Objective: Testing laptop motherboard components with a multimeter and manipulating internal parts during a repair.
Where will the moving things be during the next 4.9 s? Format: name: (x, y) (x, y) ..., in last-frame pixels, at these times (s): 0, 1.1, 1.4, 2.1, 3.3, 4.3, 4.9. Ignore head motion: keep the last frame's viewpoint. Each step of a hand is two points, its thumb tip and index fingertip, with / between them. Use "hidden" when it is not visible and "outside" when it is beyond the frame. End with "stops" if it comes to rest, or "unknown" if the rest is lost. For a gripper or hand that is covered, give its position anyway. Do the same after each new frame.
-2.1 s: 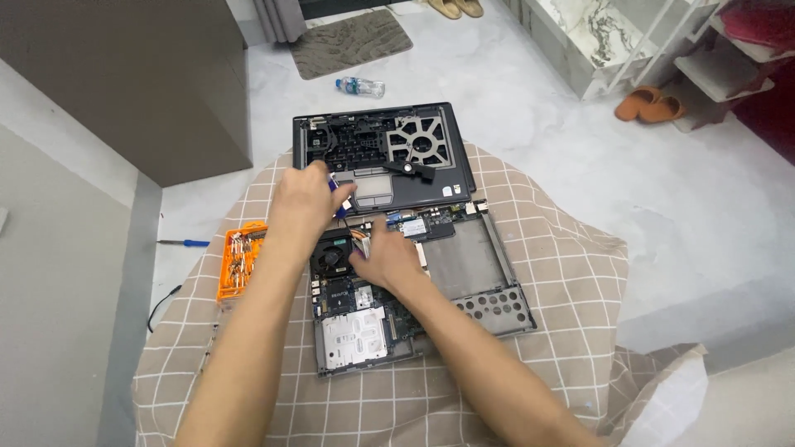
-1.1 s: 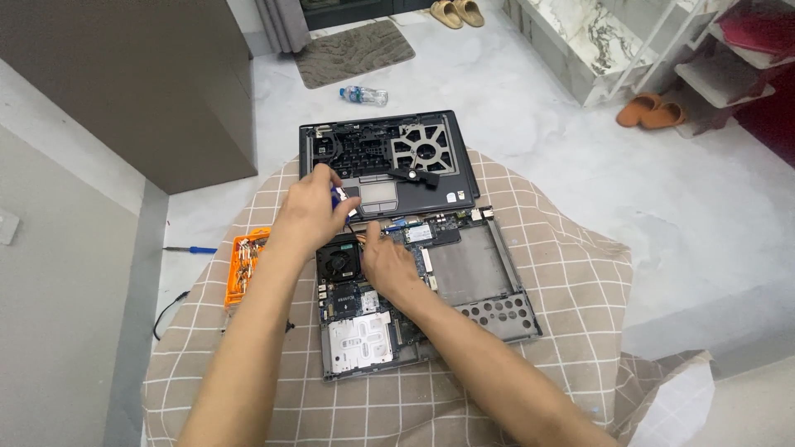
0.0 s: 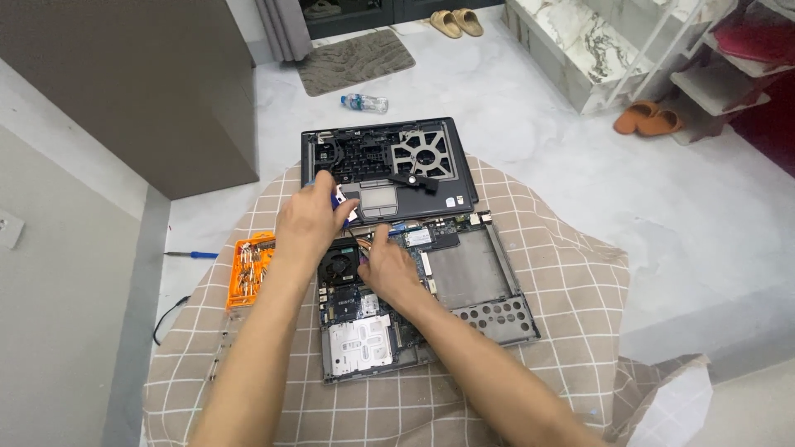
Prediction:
blue-handled precision screwdriver: (338, 202) (359, 213) (361, 215) (369, 216) (385, 209) (371, 204) (375, 204)
left hand: (350, 205)/(332, 194) (374, 222)/(360, 202) (375, 226)/(364, 205) (378, 226)/(373, 206) (391, 222)/(386, 206) (381, 212)/(370, 197) (386, 212)/(384, 205)
right hand: (366, 266)/(382, 238) (383, 277)/(396, 274) stops

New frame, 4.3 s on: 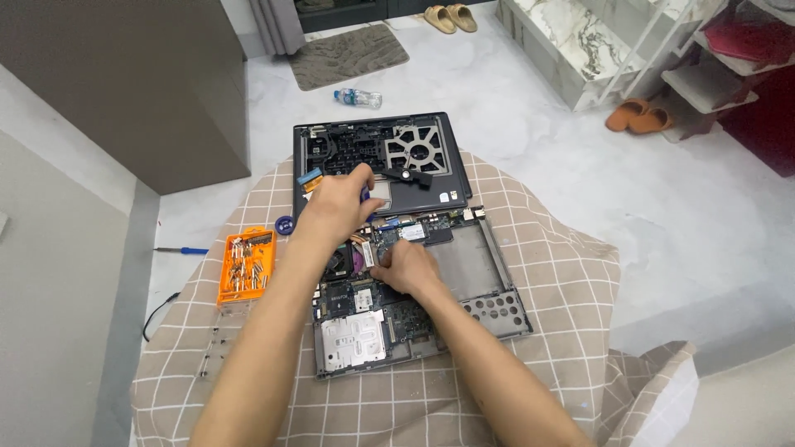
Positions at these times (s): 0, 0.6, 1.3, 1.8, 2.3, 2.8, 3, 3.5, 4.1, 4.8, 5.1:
blue-handled precision screwdriver: (366, 199) (370, 199) (378, 194) (387, 193) (379, 190) (374, 196) (363, 197) (354, 201) (367, 197) (370, 196) (347, 196)
left hand: (376, 207)/(365, 192) (381, 207)/(379, 200) (385, 206)/(381, 193) (385, 204)/(397, 186) (388, 195)/(375, 184) (375, 210)/(373, 192) (377, 198)/(352, 190) (370, 203)/(343, 191) (376, 211)/(370, 192) (383, 210)/(375, 184) (367, 191)/(341, 183)
right hand: (375, 274)/(385, 270) (375, 273)/(385, 271) (374, 274)/(386, 271) (378, 274)/(386, 270) (376, 273)/(386, 270) (377, 274)/(385, 270) (359, 263)/(384, 251) (353, 263)/(377, 242) (354, 262)/(375, 253) (354, 261)/(380, 250) (357, 264)/(385, 247)

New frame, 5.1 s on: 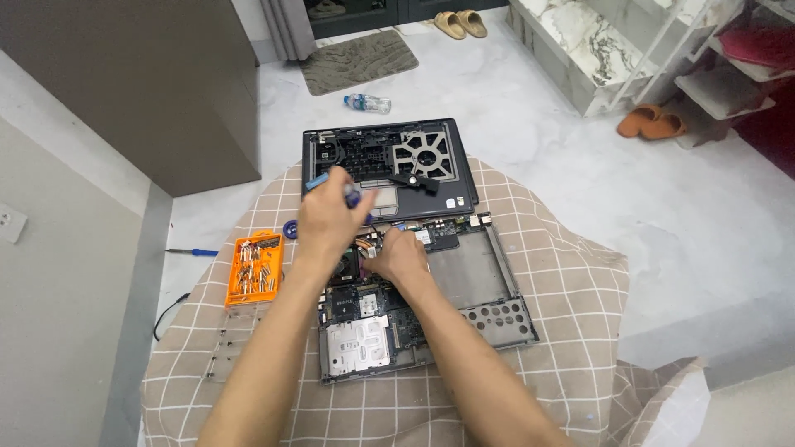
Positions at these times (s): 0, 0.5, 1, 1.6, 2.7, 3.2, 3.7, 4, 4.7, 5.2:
blue-handled precision screwdriver: (354, 200) (326, 233) (310, 239) hidden hidden hidden (278, 239) (279, 243) (284, 267) (324, 220)
left hand: (373, 194)/(348, 187) (338, 245)/(340, 235) (325, 245)/(329, 238) (322, 242)/(326, 238) (330, 252)/(327, 239) (323, 244)/(327, 241) (330, 250)/(331, 239) (334, 250)/(336, 240) (332, 238)/(332, 237) (328, 231)/(341, 212)
right hand: (363, 267)/(391, 250) (363, 262)/(390, 240) (364, 248)/(367, 243) (365, 252)/(365, 233) (357, 252)/(358, 227) (351, 250)/(350, 238) (348, 245)/(348, 240) (354, 245)/(355, 243) (365, 285)/(377, 246) (364, 284)/(376, 250)

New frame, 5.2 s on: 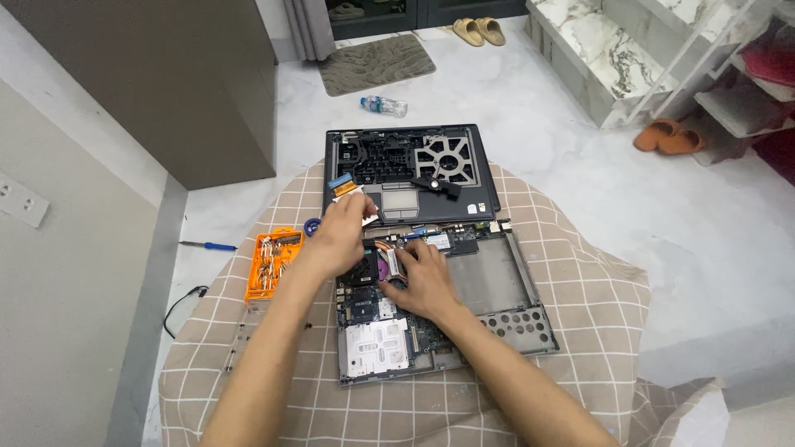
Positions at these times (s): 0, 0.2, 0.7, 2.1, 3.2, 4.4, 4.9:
blue-handled precision screwdriver: (350, 221) (361, 204) (363, 214) (376, 214) (363, 199) stops
left hand: (354, 232)/(368, 213) (369, 214)/(369, 198) (374, 217)/(368, 208) (371, 224)/(380, 207) (382, 202)/(360, 191) (383, 201)/(360, 187) (370, 215)/(367, 186)
right hand: (384, 286)/(397, 253) (385, 284)/(395, 256) (391, 282)/(392, 280) (393, 282)/(401, 256) (396, 284)/(399, 252) unknown

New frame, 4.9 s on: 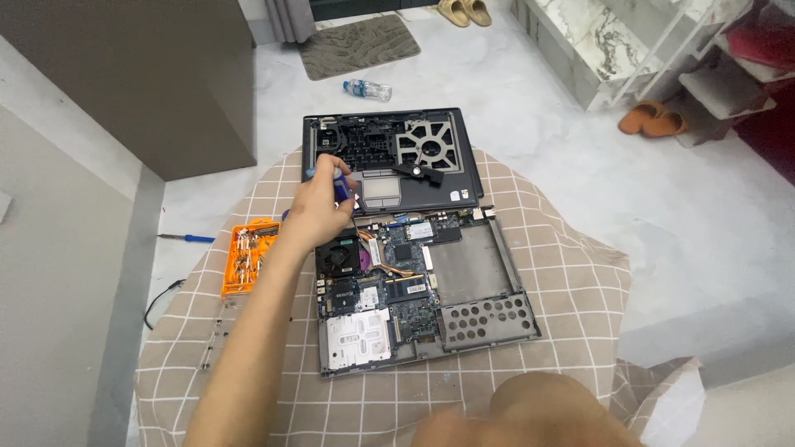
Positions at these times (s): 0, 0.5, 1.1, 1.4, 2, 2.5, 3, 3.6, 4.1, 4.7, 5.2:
blue-handled precision screwdriver: (342, 190) (334, 195) (330, 197) (325, 197) (320, 208) (292, 231) (271, 235) (297, 239) (298, 273) (314, 272) (365, 268)
left hand: (349, 202)/(345, 172) (348, 198)/(331, 173) (349, 199)/(326, 178) (344, 201)/(322, 181) (321, 221)/(324, 200) (319, 230)/(337, 215) (315, 229)/(327, 219) (340, 249)/(331, 230) (377, 275)/(368, 240) (368, 270)/(378, 250) (369, 273)/(375, 256)

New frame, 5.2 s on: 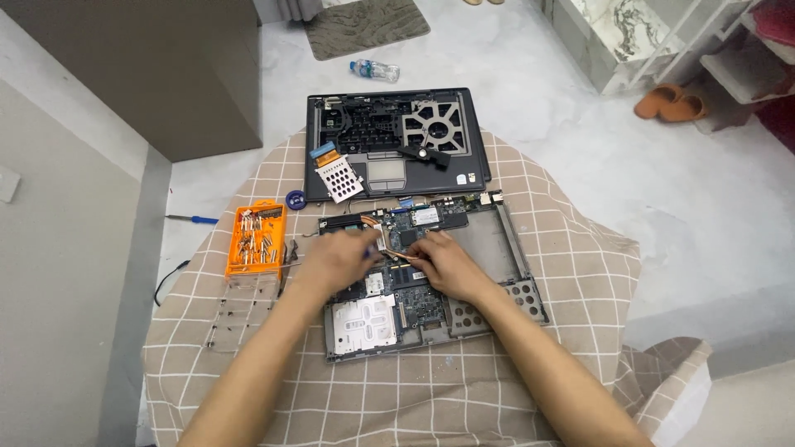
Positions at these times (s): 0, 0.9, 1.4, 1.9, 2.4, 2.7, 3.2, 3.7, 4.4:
blue-handled precision screwdriver: (364, 253) (349, 207) (377, 175) (378, 186) (379, 187) (380, 188) (382, 185) (380, 179) (384, 178)
left hand: (368, 258)/(374, 241) (367, 247)/(385, 237) (373, 185)/(383, 173) (382, 202)/(383, 180) (386, 203)/(383, 181) (386, 203)/(386, 183) (380, 198)/(383, 176) (397, 175)/(367, 169) (399, 184)/(387, 165)

